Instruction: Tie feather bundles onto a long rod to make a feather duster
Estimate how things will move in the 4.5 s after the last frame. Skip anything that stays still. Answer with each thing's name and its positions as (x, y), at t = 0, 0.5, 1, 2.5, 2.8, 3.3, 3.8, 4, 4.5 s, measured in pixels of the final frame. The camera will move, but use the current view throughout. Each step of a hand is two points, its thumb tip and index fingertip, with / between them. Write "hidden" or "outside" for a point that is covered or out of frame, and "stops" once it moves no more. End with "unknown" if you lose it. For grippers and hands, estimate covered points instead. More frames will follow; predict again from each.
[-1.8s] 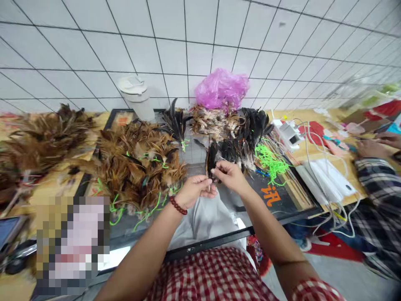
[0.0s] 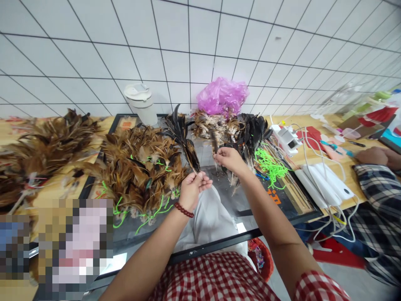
bundle of dark feathers: (191, 156) (211, 159) (194, 157) (205, 159) (207, 160) (199, 159) (205, 160) (200, 159) (196, 158)
left hand: (205, 171)/(204, 174) (216, 180)/(213, 185) (207, 171)/(206, 175) (213, 177)/(212, 181) (213, 177)/(211, 182) (206, 173)/(206, 178) (211, 176)/(209, 181) (209, 175)/(208, 178) (203, 172)/(203, 176)
right hand: (213, 156)/(215, 160) (212, 172)/(213, 175) (227, 166)/(226, 162) (211, 174)/(216, 179) (212, 170)/(215, 175) (233, 157)/(234, 160) (213, 172)/(214, 173) (213, 173)/(214, 173) (225, 166)/(225, 164)

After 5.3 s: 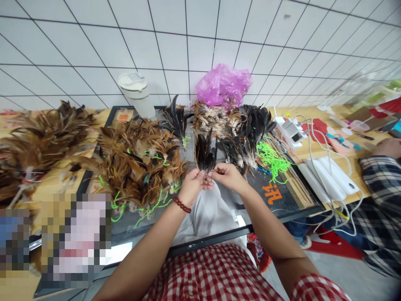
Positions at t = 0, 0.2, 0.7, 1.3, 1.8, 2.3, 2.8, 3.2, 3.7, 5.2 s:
bundle of dark feathers: (206, 156) (212, 155) (208, 153) (213, 152) (218, 170) (224, 192) (223, 190) (209, 190) (208, 191) (195, 195)
left hand: (208, 169)/(207, 175) (211, 172)/(207, 180) (206, 168)/(205, 174) (210, 171)/(207, 178) (207, 178)/(201, 187) (215, 166)/(212, 176) (207, 154)/(207, 162) (205, 158)/(205, 166) (209, 160)/(208, 166) (205, 158)/(201, 167)
right hand: (209, 174)/(214, 177) (209, 174)/(212, 173) (223, 162)/(220, 165) (215, 167)/(213, 163) (206, 177)/(199, 172) (212, 170)/(213, 178) (206, 171)/(207, 180) (267, 155)/(265, 154) unknown

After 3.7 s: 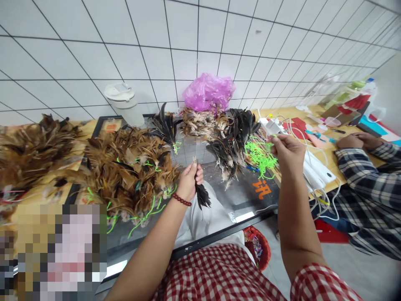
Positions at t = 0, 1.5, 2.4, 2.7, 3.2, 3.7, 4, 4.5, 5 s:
bundle of dark feathers: (200, 192) (188, 198) (194, 199) (195, 201) (191, 208) (196, 202) (196, 202) (197, 202) (205, 193)
neon green string: hidden (202, 178) (211, 165) (209, 172) (212, 176) (207, 171) (202, 168) (192, 163) (199, 173)
left hand: (199, 162)/(200, 169) (196, 161)/(193, 170) (199, 163)/(197, 172) (204, 166)/(201, 175) (207, 174)/(206, 183) (207, 169)/(208, 178) (216, 180)/(212, 187) unknown

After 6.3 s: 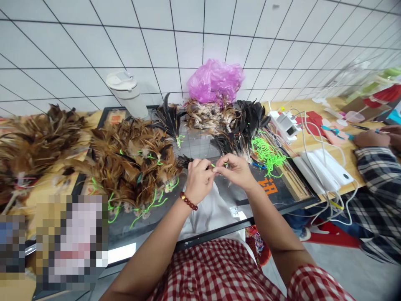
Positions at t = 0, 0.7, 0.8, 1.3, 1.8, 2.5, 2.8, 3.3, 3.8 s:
bundle of dark feathers: (187, 162) (213, 155) (213, 155) (211, 156) (208, 156) (198, 155) (194, 157) (196, 155) (208, 154)
neon green string: (212, 166) (215, 167) (215, 167) (211, 169) (210, 167) (200, 171) (202, 175) (203, 172) (204, 171)
left hand: (216, 172)/(216, 177) (212, 169)/(213, 176) (211, 168)/(211, 177) (210, 175)/(207, 176) (208, 169)/(208, 179) (211, 173)/(208, 174) (208, 174)/(210, 176) (206, 169)/(208, 170) (205, 170)/(207, 170)
right hand: (215, 171)/(220, 169) (213, 161)/(218, 158) (212, 162)/(217, 158) (208, 167)/(211, 163) (214, 163)/(214, 157) (212, 173)/(211, 175) (209, 170)/(203, 173) (208, 171)/(207, 172) (211, 167)/(210, 164)

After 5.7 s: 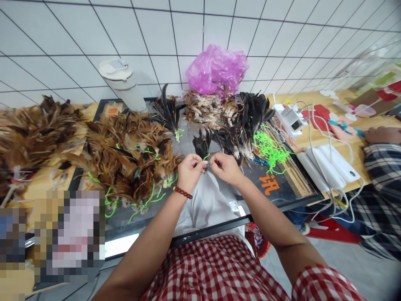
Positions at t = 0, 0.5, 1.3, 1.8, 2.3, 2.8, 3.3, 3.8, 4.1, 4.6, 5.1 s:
bundle of dark feathers: (202, 145) (203, 147) (200, 149) (201, 148) (202, 145) (203, 146) (202, 146) (201, 146) (199, 147) (192, 121) (179, 119)
neon green string: (206, 158) (208, 164) (209, 169) (211, 171) (208, 167) (207, 159) (207, 158) (205, 164) (203, 163) (193, 132) (180, 131)
left hand: (206, 162)/(201, 160) (207, 165)/(209, 166) (204, 167)/(209, 165) (203, 167)/(209, 166) (202, 165)/(207, 160) (201, 161)/(201, 157) (203, 159)/(202, 159) (201, 156)/(202, 164) (201, 157)/(199, 157) (201, 161)/(200, 157) (201, 161)/(200, 158)
right hand: (213, 164)/(212, 166) (212, 164)/(208, 161) (209, 164)/(204, 166) (210, 165)/(209, 168) (213, 163)/(208, 161) (210, 162)/(210, 164) (208, 166)/(206, 157) (206, 160)/(205, 162) (205, 159)/(208, 157) (195, 137)/(198, 143) (219, 139)/(217, 138)

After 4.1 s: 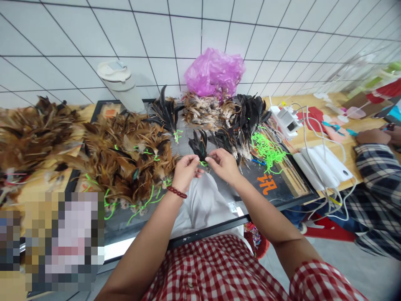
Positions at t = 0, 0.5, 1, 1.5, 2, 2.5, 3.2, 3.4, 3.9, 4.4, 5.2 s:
bundle of dark feathers: (199, 147) (192, 121) (179, 119) stops
neon green string: (203, 163) (193, 133) (180, 131) stops
single black feather: hidden hidden (213, 141) (215, 142) (206, 155) (205, 148) (208, 154) (209, 155) (207, 156) (207, 157) (202, 157)
left hand: (202, 158)/(199, 157) (201, 161)/(200, 158) (201, 161)/(200, 158) (202, 162)/(204, 160) (204, 160)/(204, 155) (194, 155)/(190, 155) (200, 157)/(200, 155) (204, 159)/(203, 156) (201, 158)/(200, 158) (203, 159)/(203, 158) (197, 156)/(199, 158)
right hand: (205, 159)/(208, 158) (196, 138)/(199, 144) (219, 140)/(217, 138) (220, 155)/(217, 155) (207, 157)/(204, 158) (216, 153)/(212, 144) (215, 155)/(210, 150) (216, 156)/(211, 152) (214, 158)/(208, 151) (214, 157)/(208, 151) (207, 161)/(202, 152)

